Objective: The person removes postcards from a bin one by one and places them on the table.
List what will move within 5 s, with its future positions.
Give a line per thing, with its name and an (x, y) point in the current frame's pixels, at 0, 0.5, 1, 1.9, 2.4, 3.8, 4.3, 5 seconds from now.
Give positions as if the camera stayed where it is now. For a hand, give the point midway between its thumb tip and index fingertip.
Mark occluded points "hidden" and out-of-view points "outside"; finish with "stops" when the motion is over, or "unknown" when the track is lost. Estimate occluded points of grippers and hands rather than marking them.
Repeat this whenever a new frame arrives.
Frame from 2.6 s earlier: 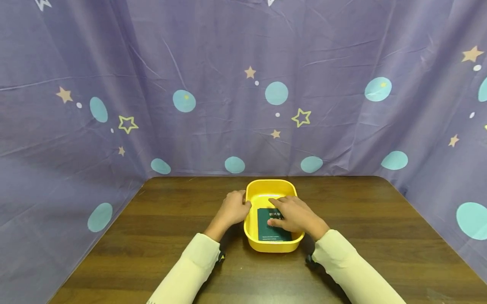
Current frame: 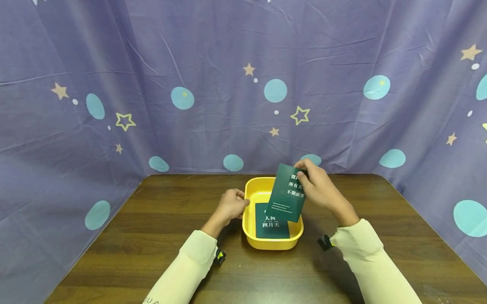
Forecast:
green postcard with three lines of white text and fine print: (288, 193) (320, 189) (323, 209) (319, 214) stops
right hand: (291, 170) (323, 166) (317, 185) (310, 201) (310, 203) (263, 199) (260, 212) (261, 218)

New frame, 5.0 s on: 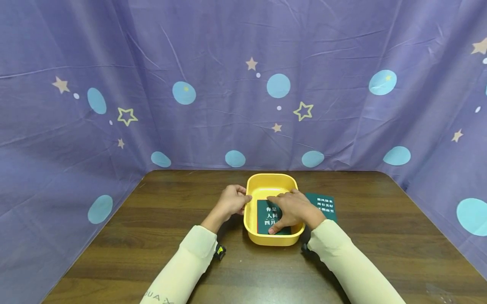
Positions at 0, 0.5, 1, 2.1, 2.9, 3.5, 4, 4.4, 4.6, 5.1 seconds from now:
green postcard reading 你是人间四月天: (273, 217) (272, 217) (273, 212) (285, 190) (323, 182) (323, 203) (324, 206) (322, 209) stops
right hand: (263, 215) (262, 212) (264, 201) (288, 169) (331, 161) (324, 181) (317, 191) (313, 195) (312, 196) (312, 199)

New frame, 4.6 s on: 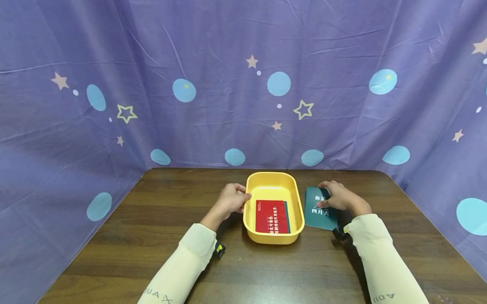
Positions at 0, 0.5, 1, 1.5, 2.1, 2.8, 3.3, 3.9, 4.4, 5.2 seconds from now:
right hand: (312, 195) (311, 198) (312, 199) (306, 186) (280, 181) (260, 206) (261, 213) (262, 215) (263, 211) (266, 197)

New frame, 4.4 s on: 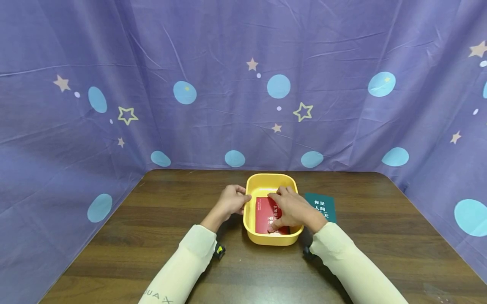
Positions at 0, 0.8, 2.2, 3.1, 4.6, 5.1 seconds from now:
red postcard with white text: (272, 215) (272, 213) (297, 181) (324, 188) (322, 210) (320, 211)
right hand: (263, 212) (266, 198) (306, 161) (332, 168) (315, 196) (313, 200)

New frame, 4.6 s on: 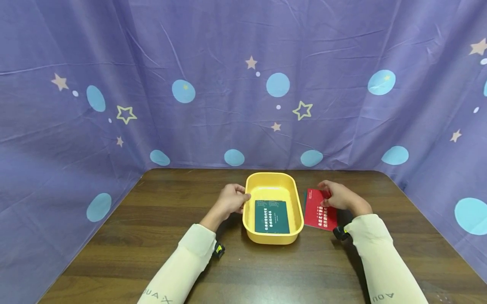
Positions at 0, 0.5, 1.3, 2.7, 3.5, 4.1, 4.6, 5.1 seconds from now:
green patterned postcard with two lines of white text: (272, 216) (272, 216) (272, 216) (272, 216) (271, 216) (271, 213) (272, 209) (272, 206)
right hand: (314, 195) (313, 199) (300, 181) (262, 209) (262, 210) (263, 202) (266, 195) (274, 184)

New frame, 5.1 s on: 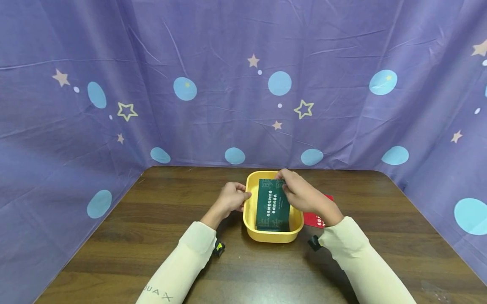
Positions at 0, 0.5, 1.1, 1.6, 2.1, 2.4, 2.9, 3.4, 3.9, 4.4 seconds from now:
green patterned postcard with two lines of white text: (273, 204) (291, 181) (322, 175) (324, 187) (324, 201) (323, 204) (320, 207) stops
right hand: (274, 183) (299, 163) (333, 155) (332, 167) (324, 181) (317, 188) (312, 193) (310, 195) (307, 186) (287, 178)

